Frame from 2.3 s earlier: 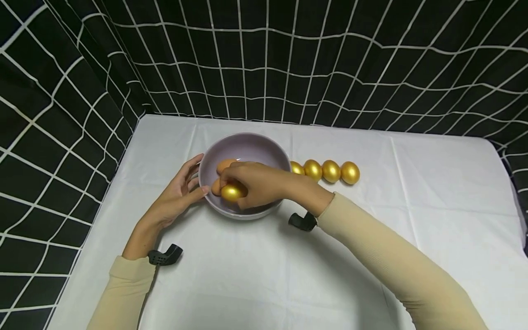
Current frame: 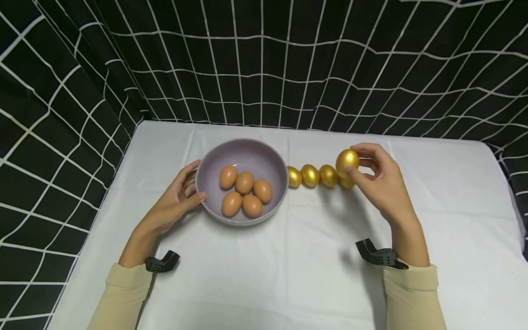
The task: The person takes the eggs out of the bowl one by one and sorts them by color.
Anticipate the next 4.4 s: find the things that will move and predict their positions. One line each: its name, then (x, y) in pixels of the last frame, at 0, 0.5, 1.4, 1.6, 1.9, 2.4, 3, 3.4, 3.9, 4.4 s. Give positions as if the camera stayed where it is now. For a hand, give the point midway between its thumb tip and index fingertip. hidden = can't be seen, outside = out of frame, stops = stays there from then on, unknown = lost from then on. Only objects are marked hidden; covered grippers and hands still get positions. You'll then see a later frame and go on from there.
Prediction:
golden egg: (347, 163) (358, 168) (369, 175) (368, 175) (370, 177) (367, 175) (375, 175) stops
right hand: (350, 159) (360, 162) (369, 169) (369, 170) (369, 172) (370, 166) (369, 163) (358, 161) (352, 162) (328, 162)

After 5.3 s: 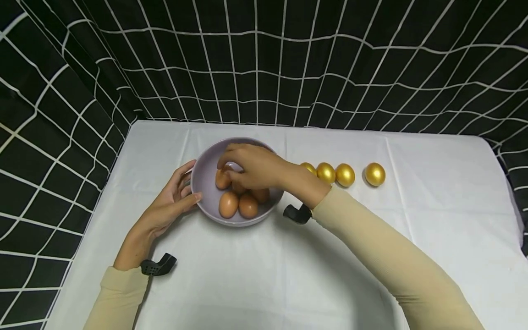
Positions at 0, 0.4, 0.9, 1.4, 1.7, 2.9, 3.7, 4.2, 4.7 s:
brown egg: (223, 178) (221, 180) (222, 180) (222, 179) (224, 177) (297, 177) (300, 205) (298, 207) (296, 205)
right hand: (239, 171) (235, 185) (235, 184) (233, 180) (236, 178) (303, 173) (304, 198) (304, 199) (305, 193)

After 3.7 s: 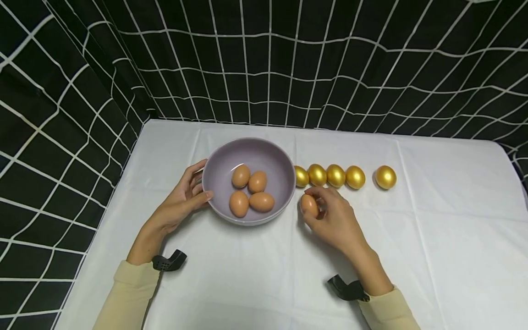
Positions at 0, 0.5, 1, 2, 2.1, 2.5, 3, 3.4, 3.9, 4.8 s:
brown egg: (241, 176) (241, 176) (241, 176) (241, 176) (241, 176) (241, 176) (237, 174) (235, 173) (233, 172) (286, 161)
right hand: (313, 199) (314, 200) (314, 194) (271, 173) (266, 174) (251, 176) (249, 181) (243, 177) (240, 174) (295, 158)

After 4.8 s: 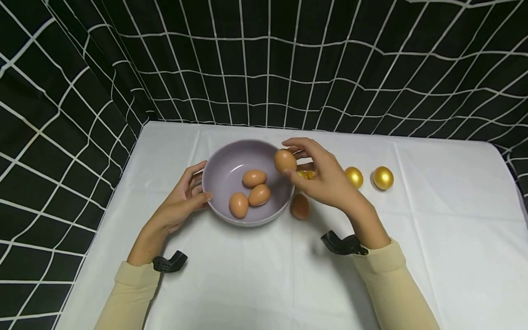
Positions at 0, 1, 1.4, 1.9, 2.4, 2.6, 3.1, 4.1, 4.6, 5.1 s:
brown egg: (285, 162) (324, 199) (321, 203) stops
right hand: (294, 159) (329, 192) (327, 196) (326, 200) (326, 196) (323, 189) (293, 177) (256, 182) stops

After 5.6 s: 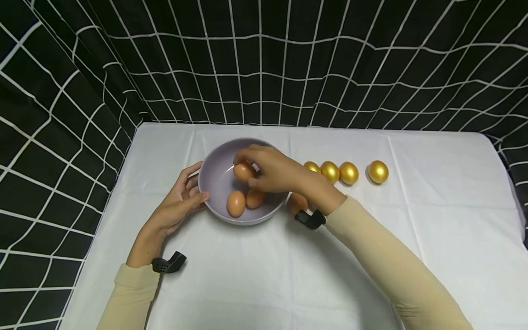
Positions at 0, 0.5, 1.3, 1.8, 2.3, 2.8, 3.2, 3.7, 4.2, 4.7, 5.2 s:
brown egg: (245, 171) (258, 169) (304, 174) (329, 183) (339, 194) (337, 200) stops
right hand: (255, 171) (269, 169) (312, 173) (332, 179) (341, 189) (339, 194) (340, 191) (326, 177) (286, 177) (260, 193) (257, 198)

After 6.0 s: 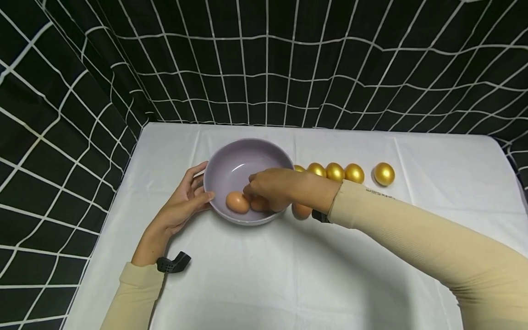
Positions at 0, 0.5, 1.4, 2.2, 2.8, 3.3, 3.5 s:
brown egg: (260, 201) (264, 192) (289, 178) (343, 183) (363, 192) (365, 198) (362, 199)
right hand: (268, 201) (270, 192) (299, 176) (346, 179) (365, 185) (365, 190) (363, 191)

